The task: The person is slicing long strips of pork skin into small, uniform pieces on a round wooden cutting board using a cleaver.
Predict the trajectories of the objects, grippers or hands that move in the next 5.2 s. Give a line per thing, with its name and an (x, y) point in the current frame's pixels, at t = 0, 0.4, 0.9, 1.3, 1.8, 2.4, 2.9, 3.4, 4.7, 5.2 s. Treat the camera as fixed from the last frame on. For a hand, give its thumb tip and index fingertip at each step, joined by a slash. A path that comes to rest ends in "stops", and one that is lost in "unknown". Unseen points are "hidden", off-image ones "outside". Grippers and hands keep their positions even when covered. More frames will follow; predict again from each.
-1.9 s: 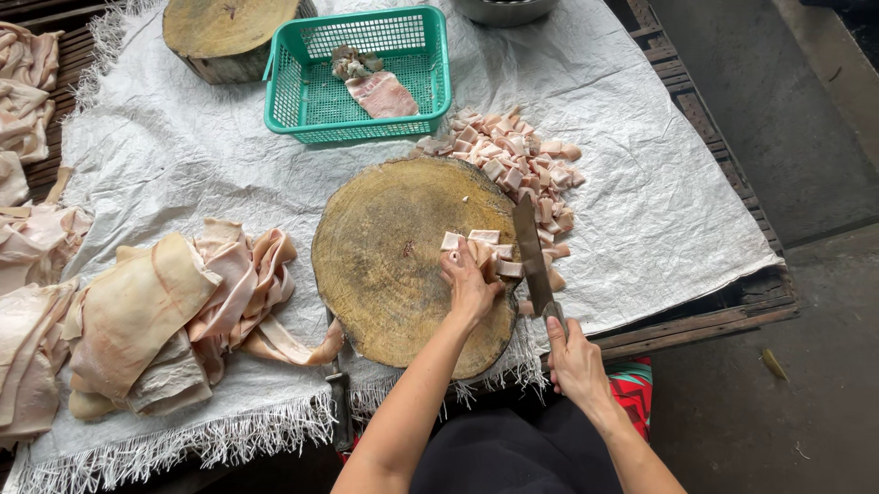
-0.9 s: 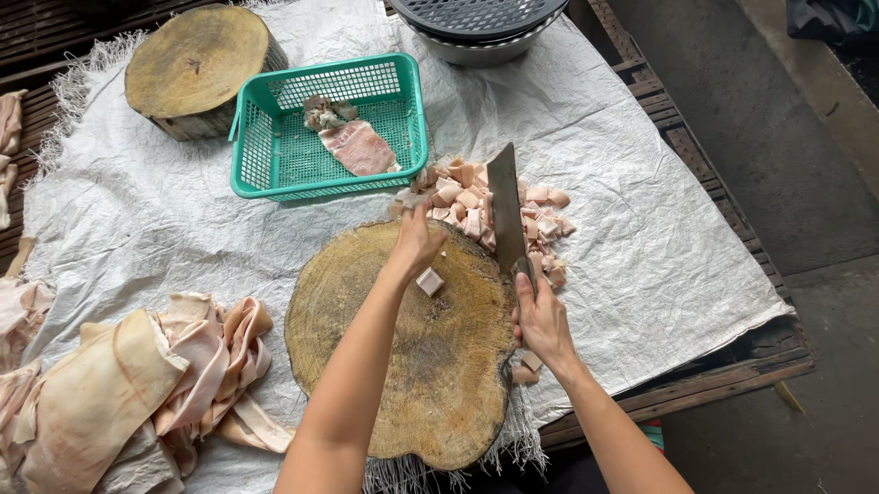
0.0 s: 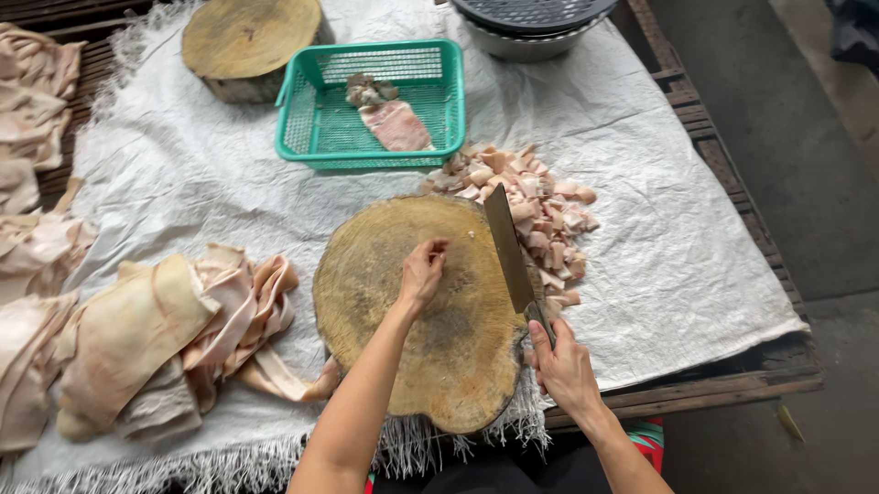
steel cleaver: (514, 265) (459, 319) (459, 320) (461, 312) (456, 306) (456, 311) (455, 308) (453, 311) (452, 312) (495, 310)
bunch of pork skin strips: (266, 302) (266, 302) (279, 292) (276, 289) (288, 332) (327, 337) (343, 329) stops
long pork skin strip: (291, 383) (291, 383) (291, 383) (291, 383) (291, 383) (291, 383) (291, 383) (275, 374) (256, 366) (68, 468)
left hand: (440, 255)/(444, 243) (269, 327)/(259, 315) (290, 315)/(273, 278) (286, 289)/(267, 271) (296, 337)/(296, 329) (353, 329)/(304, 273) (293, 355)/(253, 334) (281, 342)/(262, 332) (285, 289)/(292, 277) (215, 276)/(215, 280)
right hand: (532, 323)/(534, 332) (481, 366)/(498, 364) (473, 363)/(495, 368) (481, 358)/(497, 364) (476, 352)/(492, 364) (473, 354)/(496, 356) (475, 357)/(499, 364) (470, 357)/(491, 361) (468, 360)/(494, 356) (517, 362)/(523, 373)

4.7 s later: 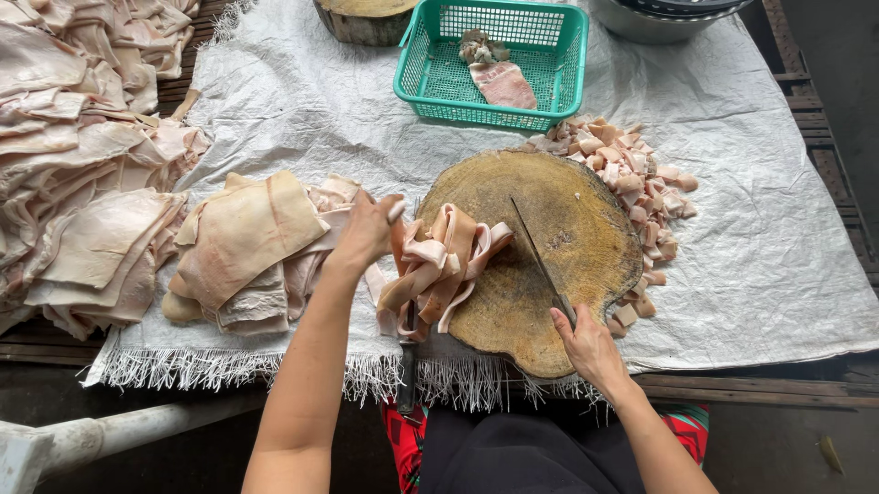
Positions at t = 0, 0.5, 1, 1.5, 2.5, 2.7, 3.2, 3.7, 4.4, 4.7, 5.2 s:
steel cleaver: (541, 265) (592, 267) (606, 276) (612, 279) (602, 280) (610, 277) (598, 294) (595, 265) (587, 268) (581, 303) (561, 260)
long pork skin strip: (398, 261) (414, 232) (477, 260) (479, 271) (486, 264) (502, 270) (490, 276) (493, 276) (480, 284) (472, 284) (467, 289)
left hand: (395, 212)/(399, 203) (388, 166)/(381, 172) (564, 256)/(560, 232) (516, 267)/(537, 251) (369, 267)/(384, 240) (398, 276)/(407, 229) (555, 256)/(562, 243) (557, 258)/(566, 248) (541, 264)/(547, 249) (538, 260)/(541, 255) (530, 263)/(544, 249)
right hand: (554, 310)/(573, 315) (610, 318)/(608, 332) (615, 330)/(618, 347) (620, 333)/(619, 348) (616, 331)/(617, 350) (629, 334)/(623, 355) (619, 351)/(631, 350) (610, 320)/(619, 327) (611, 325)/(612, 329) (607, 363)/(620, 369) (577, 309)/(593, 320)

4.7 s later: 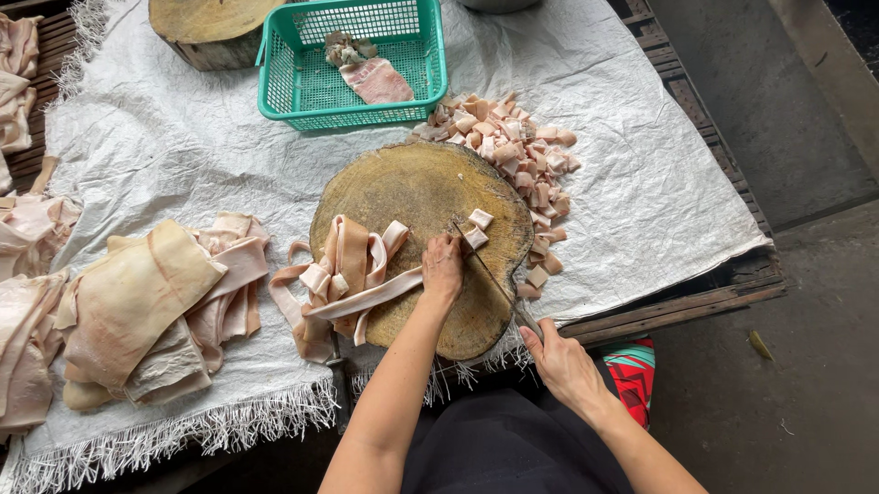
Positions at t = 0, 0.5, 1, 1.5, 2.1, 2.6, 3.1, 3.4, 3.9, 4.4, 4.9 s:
steel cleaver: (493, 280) (466, 244) (501, 237) (498, 260) (498, 284) (469, 234) (493, 255) (497, 283) (478, 255) (462, 223) (499, 273)
left hand: (454, 248)/(457, 242) (446, 253)/(457, 236) (442, 254)/(439, 247) (447, 255)/(440, 250) (458, 249)/(463, 241) (458, 254)/(464, 237) (451, 259)/(454, 243) (457, 252)/(464, 244) (451, 258)/(465, 242) (426, 262)/(435, 239) (449, 254)/(452, 245)
right hand: (526, 329)/(542, 332) (490, 287)/(510, 292) (528, 282)/(533, 297) (530, 311)/(539, 314) (527, 334)/(540, 337) (495, 275)/(509, 286) (523, 306)/(530, 311) (528, 335)/(540, 336) (503, 299)/(518, 305) (487, 256)/(500, 276) (531, 326)/(537, 330)

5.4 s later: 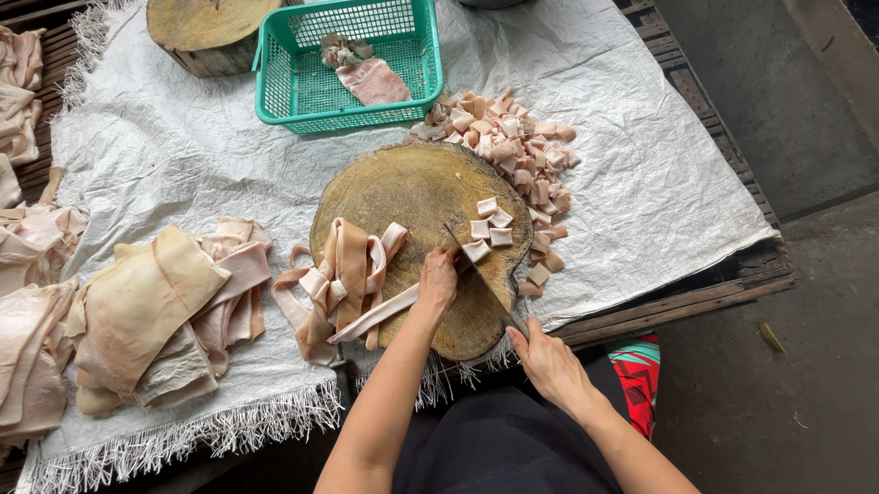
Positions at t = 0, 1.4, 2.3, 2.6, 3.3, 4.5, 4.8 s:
steel cleaver: (488, 284) (486, 286) (488, 244) (488, 289) (466, 258) (479, 289) (457, 265)
long pork skin strip: (396, 305) (401, 299) (406, 301) stops
right hand: (513, 330)/(531, 333) (512, 336)/(528, 331) (520, 299)/(522, 292) (527, 342)/(537, 339) (493, 299)/(509, 305) (508, 339)/(524, 335) (482, 313)/(502, 318)

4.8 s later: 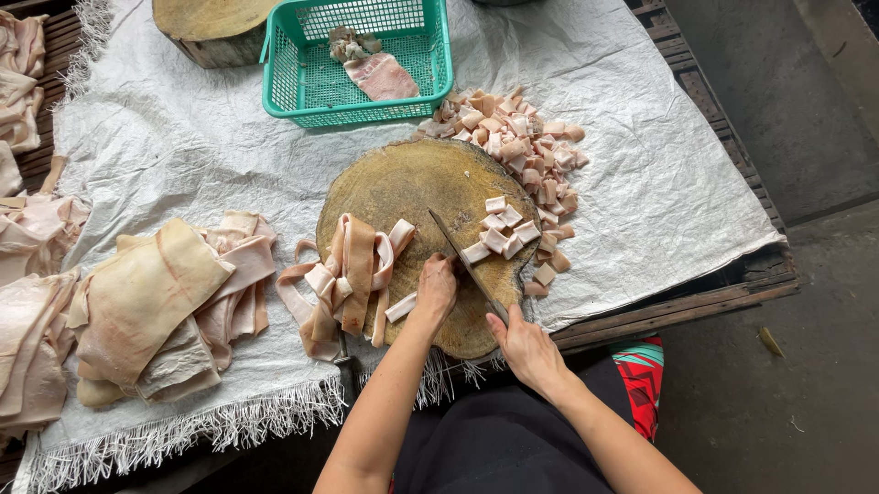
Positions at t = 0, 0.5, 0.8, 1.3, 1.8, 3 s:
steel cleaver: (467, 266) (455, 231) (458, 268) (507, 263) (496, 283) (506, 270)
long pork skin strip: (416, 298) (420, 300) (415, 305) (442, 265) (438, 266) (456, 260)
left hand: (445, 265)/(454, 258) (440, 282)/(456, 265) (426, 304)/(432, 283) (457, 249)/(461, 241) (456, 241)/(453, 252) (459, 254)/(463, 247)
right hand: (491, 315)/(510, 320) (480, 267)/(495, 272) (491, 311)/(509, 302) (536, 309)/(545, 313) (525, 335)/(541, 332) (537, 325)/(546, 333)

